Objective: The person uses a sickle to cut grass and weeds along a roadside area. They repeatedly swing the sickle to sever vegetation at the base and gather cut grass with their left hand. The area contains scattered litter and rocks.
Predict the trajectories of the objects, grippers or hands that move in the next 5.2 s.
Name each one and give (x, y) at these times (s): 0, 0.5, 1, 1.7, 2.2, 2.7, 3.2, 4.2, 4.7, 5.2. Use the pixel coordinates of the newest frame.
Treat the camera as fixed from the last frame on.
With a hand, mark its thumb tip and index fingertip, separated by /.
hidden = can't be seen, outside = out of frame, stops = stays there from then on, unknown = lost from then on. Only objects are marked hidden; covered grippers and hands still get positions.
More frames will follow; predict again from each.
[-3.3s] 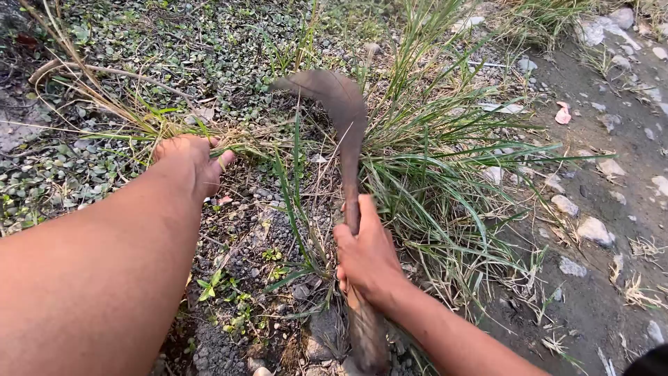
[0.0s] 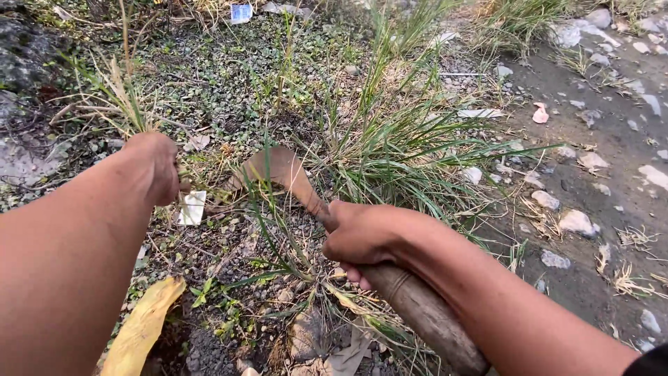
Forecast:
sickle with wooden handle: (326, 217) (304, 236) (347, 166) (451, 182) (453, 197) (407, 206) (427, 212) (399, 210) (390, 206) (388, 206)
bunch of dry yellowish grass: (138, 125) (152, 106) (147, 75) hidden hidden hidden hidden hidden hidden hidden
large bunch of long green grass: (386, 155) (386, 155) (386, 155) (389, 151) (376, 129) (328, 113) (401, 170) (310, 114) (295, 107) (304, 108)
left hand: (160, 152)/(169, 163) (129, 169)/(142, 172) (166, 77)/(173, 82) (347, 182)/(319, 116) (338, 149)/(329, 142) (315, 148)/(315, 146) (356, 184)/(371, 164) (304, 151)/(292, 151) (301, 142)/(298, 144) (289, 149)/(290, 142)
right hand: (334, 259)/(324, 230) (322, 268)/(313, 254) (329, 175)/(334, 181) (444, 186)/(434, 195) (452, 199)/(436, 214) (409, 213)/(400, 230) (424, 218)/(414, 240) (393, 213)/(387, 236) (386, 216)/(380, 229) (380, 217)/(384, 238)

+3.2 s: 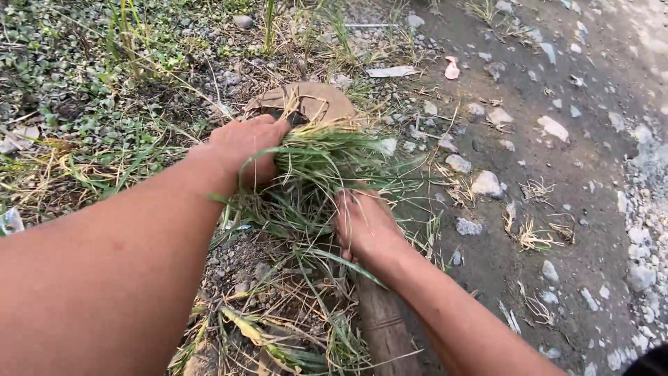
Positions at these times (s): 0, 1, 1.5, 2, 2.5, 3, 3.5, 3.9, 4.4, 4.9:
sickle with wooden handle: (344, 193) (311, 197) (302, 192) (298, 194) (307, 222) (290, 230) (290, 219) (283, 220) (283, 239) (322, 216)
large bunch of long green grass: (303, 151) (161, 86) (155, 77) (163, 79) (167, 97) (141, 103) (154, 103) (149, 100) (137, 104) outside
left hand: (261, 168)/(279, 141) (189, 133)/(173, 134) (188, 119)/(184, 123) (169, 131)/(168, 122) (205, 133)/(181, 134) (197, 151)/(173, 145) (200, 135)/(168, 139) (200, 136)/(162, 140) (186, 143)/(151, 143) outside/(1, 86)
right hand: (341, 201)/(333, 226) (304, 202)/(301, 228) (298, 205)/(295, 219) (291, 207)/(297, 232) (287, 228)/(301, 245) (289, 240)/(284, 264) (279, 232)/(284, 255) (279, 235)/(276, 257) (277, 255)/(274, 270) (313, 215)/(313, 241)

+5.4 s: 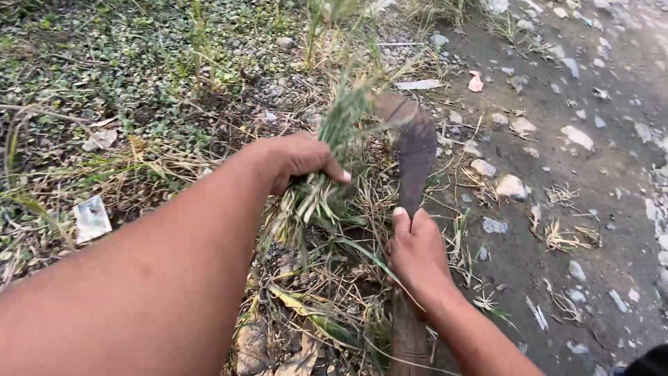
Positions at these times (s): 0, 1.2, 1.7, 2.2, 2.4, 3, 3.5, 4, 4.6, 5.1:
sickle with wooden handle: (409, 212) (326, 225) (334, 210) (239, 134) (291, 169) (239, 162) (269, 155) (313, 139) (266, 130) (258, 127)
large bunch of long green grass: (332, 141) (34, 121) stops
left hand: (341, 188)/(329, 175) (156, 150)/(118, 138) (159, 143)/(177, 148) (60, 201)/(91, 204) (97, 177)/(113, 184) (127, 186)/(139, 193) (121, 174)/(131, 182) (144, 127)/(154, 136) unknown
right hand: (399, 212)/(391, 232) (318, 228)/(325, 255) (322, 216)/(318, 246) (225, 155)/(230, 164) (277, 182)/(282, 191) (234, 168)/(245, 176) (261, 166)/(266, 178) (297, 150)/(296, 151) (263, 140)/(262, 151) (259, 145)/(258, 163)

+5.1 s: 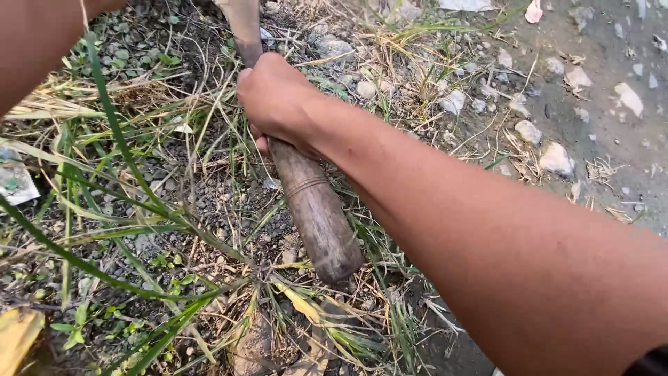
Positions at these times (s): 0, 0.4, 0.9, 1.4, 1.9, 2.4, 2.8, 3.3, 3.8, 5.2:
sickle with wooden handle: (254, 63) (270, 92) (264, 92) (253, 100) (281, 200) (310, 90) (305, 50) (332, 47) (386, 47) (398, 248)
small bunch of thin grass stalks: hidden outside (125, 6) outside outside hidden hidden hidden hidden hidden
tuft of broad green grass blades: (188, 235) (188, 235) (188, 235) (188, 235) (188, 235) (188, 235) (188, 235) (200, 212) (210, 192) (232, 340)
left hand: outside/(161, 24) outside/(107, 17) outside outside/(48, 10) outside outside (169, 66)/(181, 81) (252, 117)/(225, 111) (182, 192)/(178, 197) (229, 280)/(226, 297)
right hand: (256, 90)/(253, 116) (264, 108)/(272, 123) (260, 113)/(263, 121) (244, 118)/(254, 132) (275, 209)/(268, 229) (303, 114)/(314, 129) (289, 84)/(318, 105) (328, 74)/(339, 78) (393, 65)/(374, 83) (396, 254)/(416, 269)

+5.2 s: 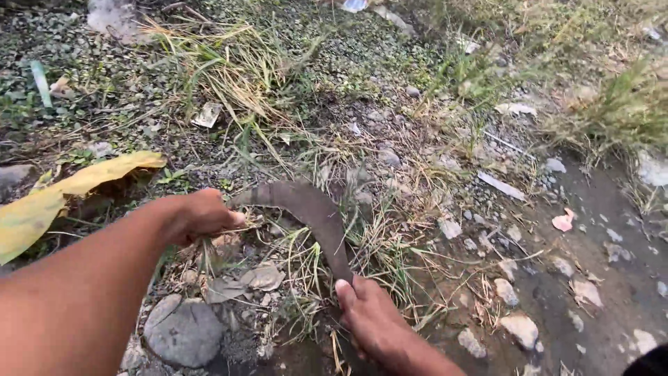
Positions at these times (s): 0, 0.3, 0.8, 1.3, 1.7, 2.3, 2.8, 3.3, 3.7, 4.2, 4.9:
sickle with wooden handle: (343, 278) (336, 299) (333, 298) (386, 289) (433, 280) (429, 305) (424, 350) (410, 331) (408, 314) (465, 309) (481, 310)
tuft of broad green grass blades: (214, 232) (224, 229) (228, 207) hidden hidden hidden hidden hidden hidden hidden hidden
left hand: (238, 222)/(229, 227) (230, 204)/(227, 218) (243, 194)/(232, 202) (189, 96)/(182, 98) (326, 158)/(330, 161) (315, 225)/(314, 228) (310, 202)/(310, 218) (313, 198)/(314, 212) (324, 197)/(316, 215) (293, 127)/(275, 134) (367, 256)/(353, 235)
right hand: (339, 280)/(346, 305) (329, 299)/(336, 325) (326, 302)/(335, 326) unknown

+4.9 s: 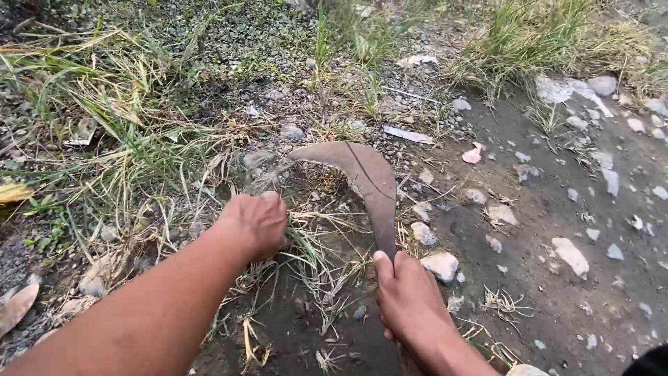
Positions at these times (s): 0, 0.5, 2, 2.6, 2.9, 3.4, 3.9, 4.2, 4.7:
sickle with wooden handle: (387, 254) (365, 306) (340, 257) (347, 218) (393, 178) (424, 137) (422, 135) (382, 91) (367, 121)
small handful of green and pale grass: (292, 228) (276, 217) (107, 76) hidden hidden hidden hidden hidden hidden
tuft of tall thin green grass: hidden hidden hidden (323, 46) (323, 46) (323, 46) (323, 46) (323, 46) (342, 43)
left hand: (284, 234)/(269, 218) (249, 205)/(249, 219) (86, 77)/(107, 85) (206, 163)/(205, 171) (263, 163)/(261, 173) (317, 142)/(309, 154) (317, 103)/(313, 108) (315, 96)/(307, 101) (330, 85)/(322, 81)
right hand: (377, 253)/(386, 286) (356, 308)/(375, 336) (333, 266)/(333, 293) (336, 222)/(333, 247) (386, 188)/(380, 206) (427, 145)/(423, 164) (424, 141)/(426, 153) (378, 97)/(374, 113) (361, 123)/(362, 136)

